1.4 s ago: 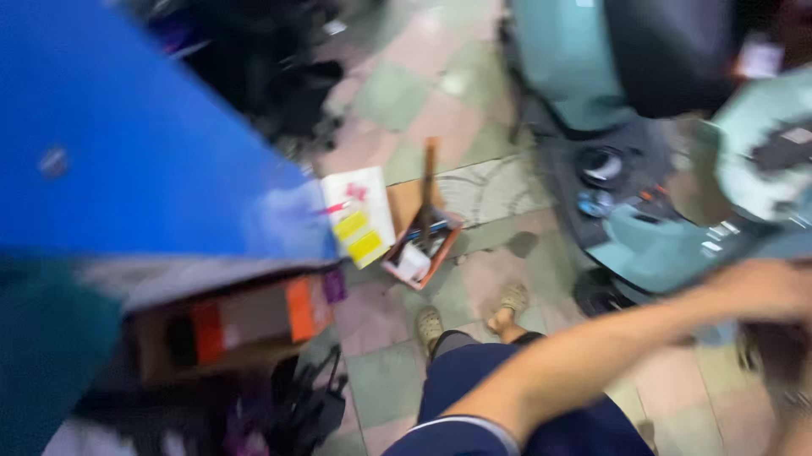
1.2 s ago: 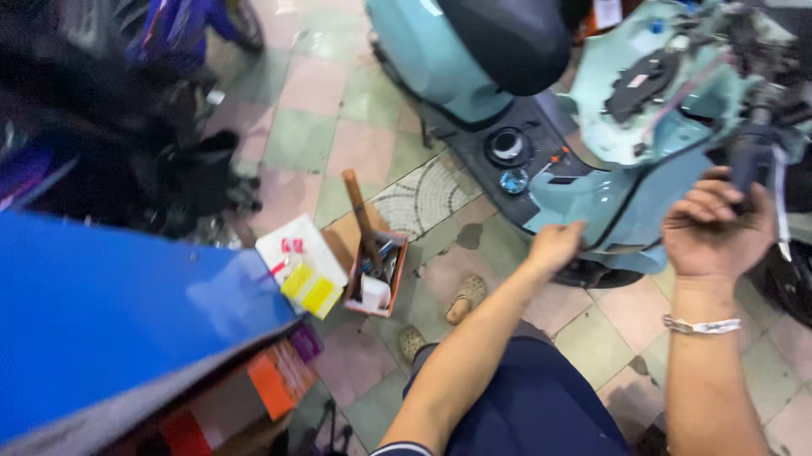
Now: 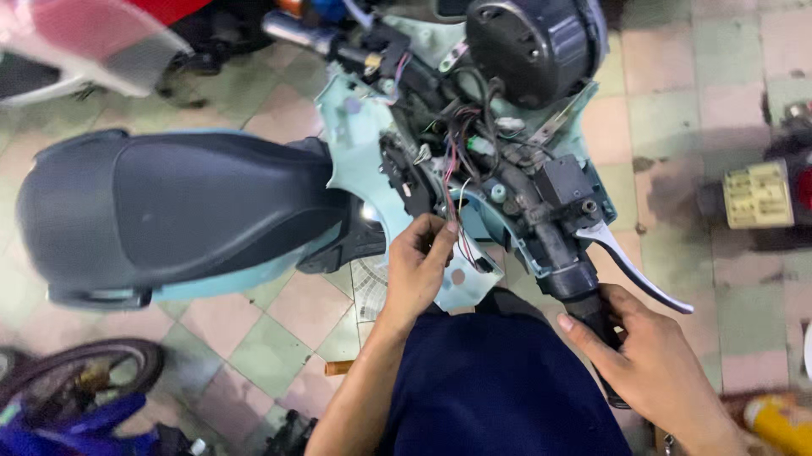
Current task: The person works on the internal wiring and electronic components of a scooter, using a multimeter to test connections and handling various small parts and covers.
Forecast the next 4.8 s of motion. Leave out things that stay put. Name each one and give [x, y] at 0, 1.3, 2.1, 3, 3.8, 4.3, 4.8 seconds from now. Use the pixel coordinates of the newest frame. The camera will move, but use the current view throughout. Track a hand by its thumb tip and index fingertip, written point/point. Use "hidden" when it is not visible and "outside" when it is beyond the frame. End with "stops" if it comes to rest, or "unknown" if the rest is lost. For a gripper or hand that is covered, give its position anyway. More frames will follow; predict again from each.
small black wired connector: hidden hidden hidden [496, 114] [491, 118] [487, 117] [483, 137]
left hand: [451, 224]/[451, 239] [505, 139]/[513, 108] [411, 74]/[420, 58] [457, 136]/[480, 98] [455, 144]/[454, 130] [469, 126]/[479, 99] [469, 134]/[477, 110]
right hand: [563, 322]/[586, 300] [658, 268]/[668, 225] [506, 134]/[505, 98] [505, 126]/[505, 105] [488, 138]/[514, 141] [490, 112]/[503, 128] [496, 129]/[508, 146]

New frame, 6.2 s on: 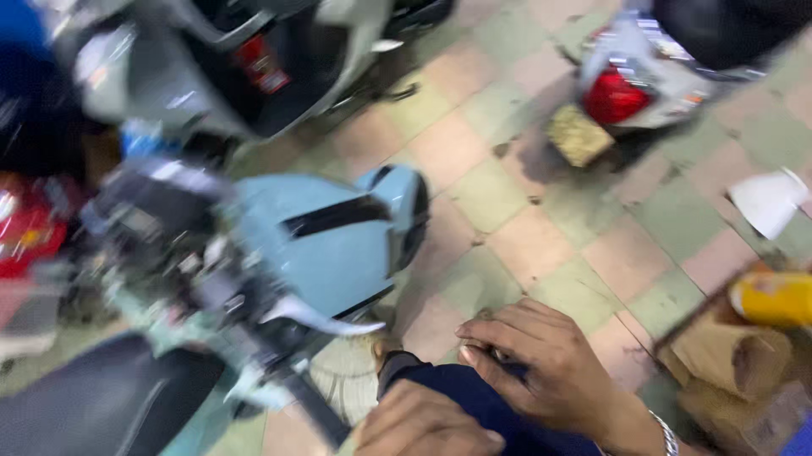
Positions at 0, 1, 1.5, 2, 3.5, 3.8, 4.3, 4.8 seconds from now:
small black wired connector: [495, 356] outside outside outside outside outside outside outside
left hand: [455, 403]/[444, 393] outside outside outside outside outside outside outside
right hand: [466, 353]/[466, 332] outside outside outside outside outside outside outside

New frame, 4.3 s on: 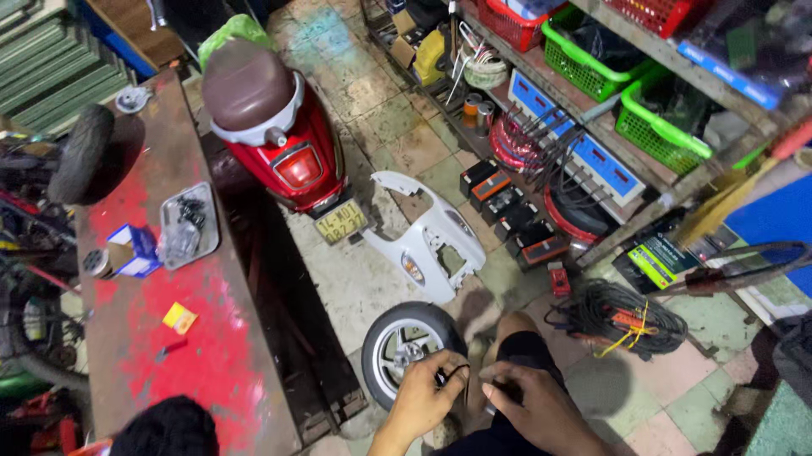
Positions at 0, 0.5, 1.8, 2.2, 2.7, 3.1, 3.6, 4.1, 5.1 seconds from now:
red plastic parts basket: hidden hidden outside outside outside [350, 62] [256, 227] [205, 292] [175, 296]
bulky whitish plastic bag of parts: hidden hidden outside outside outside [368, 87] [287, 214] [231, 295] [194, 382]
clear and orange packet with dark parts: hidden hidden hidden hidden hidden [350, 43] [251, 214] [197, 277] [134, 277]
clear bag with black handlebar switch and lever: hidden hidden hidden hidden hidden [327, 10] [189, 212] [154, 264] [106, 274]
small clear bag with grey part: hidden hidden hidden hidden hidden hidden hidden [190, 330] [155, 328]
small black wired connector: [449, 375] [473, 162] hidden hidden hidden hidden hidden hidden hidden
left hand: [465, 372]/[463, 365] [475, 171]/[474, 166] outside outside [368, 4]/[368, 4] [339, 114]/[333, 115] [304, 236]/[308, 239] [237, 333]/[246, 340] [207, 393]/[207, 401]
right hand: [486, 387]/[488, 378] [486, 161]/[481, 157] outside outside outside/[457, 3] [401, 64]/[393, 59] [273, 175]/[257, 173] [225, 242]/[219, 243] [147, 263]/[116, 264]

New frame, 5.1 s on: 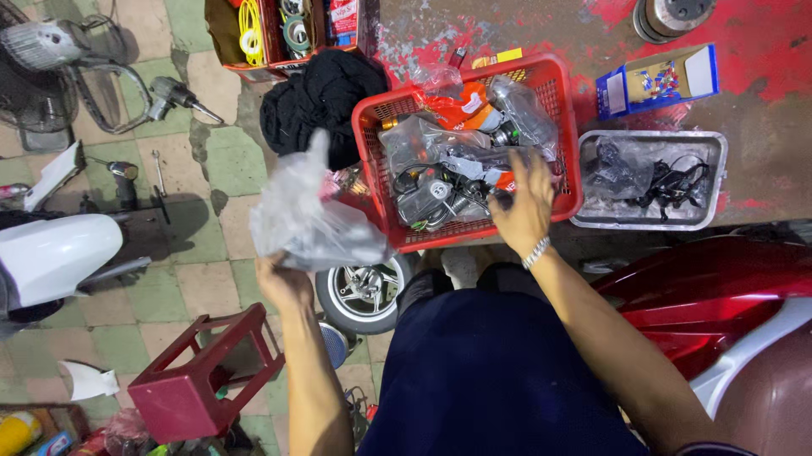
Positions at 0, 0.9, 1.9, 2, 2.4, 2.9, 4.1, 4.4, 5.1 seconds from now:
bulky whitish plastic bag of parts: [311, 218] [327, 144] stops
clear and orange packet with dark parts: [488, 162] [371, 205] [338, 200] stops
clear bag with black handlebar switch and lever: [523, 111] [523, 111] [523, 111] [516, 111] [525, 158] [507, 191] [512, 248] [499, 288] [509, 277]
left hand: [283, 251]/[278, 244] [340, 221]/[327, 204] [511, 146]/[506, 154] [530, 124]/[517, 139] [495, 174]/[499, 164] [461, 206]/[484, 188] [473, 244]/[451, 219] [480, 268]/[442, 256] [459, 284]/[450, 257]
right hand: [495, 196]/[515, 157] [454, 230]/[446, 207] [514, 198]/[515, 190] [515, 211]/[518, 202] [562, 215]/[557, 197] [553, 210]/[552, 178] [537, 240]/[503, 231] [507, 265]/[471, 257] [516, 225]/[478, 235]

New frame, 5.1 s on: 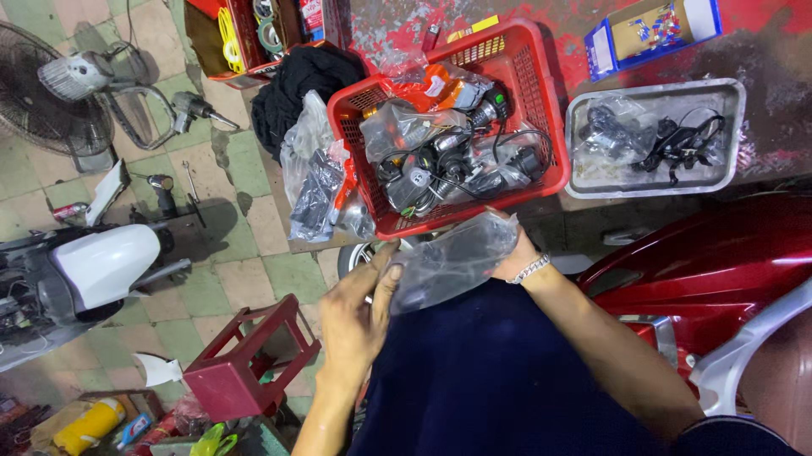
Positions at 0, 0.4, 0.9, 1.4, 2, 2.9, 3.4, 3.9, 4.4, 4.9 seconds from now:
clear bag with black handlebar switch and lever: [450, 261] [488, 267] [506, 224] [502, 188] [502, 186] [503, 188] [501, 186] [511, 183] [561, 183] [541, 160]
left hand: [398, 271]/[389, 245] [455, 296]/[456, 296] [539, 268]/[539, 261] [531, 224]/[520, 216] [530, 229]/[522, 221] [529, 233]/[524, 224] [506, 215]/[502, 208] [513, 221]/[525, 203] [443, 231]/[444, 219] [447, 207]/[404, 193]
right hand: [490, 204]/[451, 217] [526, 221]/[507, 230] [560, 258]/[549, 259] [534, 212]/[526, 215] [527, 215]/[529, 224] [534, 219]/[531, 216] [567, 206]/[564, 208] [523, 237]/[529, 208] [604, 199]/[606, 187] [576, 168]/[576, 153]

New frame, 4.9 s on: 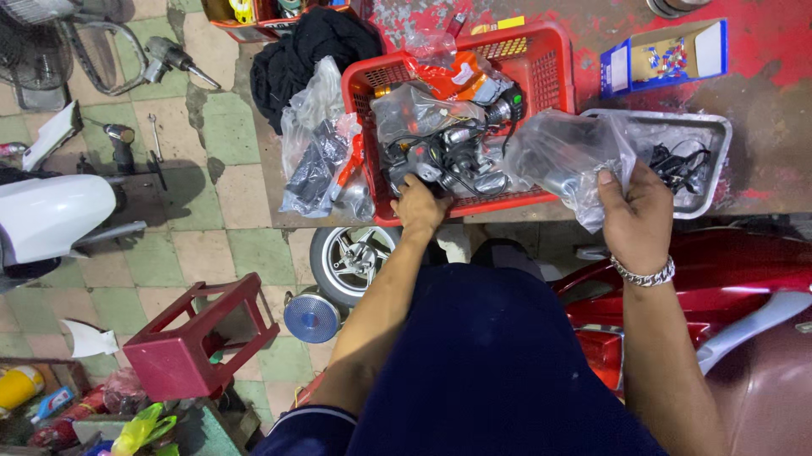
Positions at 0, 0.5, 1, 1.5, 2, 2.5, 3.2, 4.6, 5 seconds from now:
clear bag with black handlebar switch and lever: [571, 162] [583, 164] [580, 162] [570, 167] [562, 170] [564, 174] [573, 185] [564, 188] [564, 187]
metal ignition lock with wires: [438, 186] [434, 189] [440, 195] [442, 198] [474, 199] [477, 205] [477, 205] [479, 203] [468, 182]
small clear bag with grey part: [411, 113] [411, 113] [411, 113] [411, 113] [411, 113] [410, 109] [408, 89] [403, 102] [403, 102]
left hand: [450, 200]/[407, 180] [419, 204]/[409, 186] [415, 180]/[426, 196] [417, 185]/[430, 201] [460, 201]/[460, 205] [429, 139]/[399, 92] [396, 115]/[376, 84] [475, 168]/[450, 161] [471, 120]/[468, 114]
right hand: [603, 174]/[602, 160] [614, 173]/[616, 156] [609, 171]/[612, 152] [600, 175]/[602, 155] [591, 176]/[592, 161] [590, 185]/[592, 171] [601, 205]/[600, 196] [586, 210]/[587, 200] [587, 213]/[591, 200]

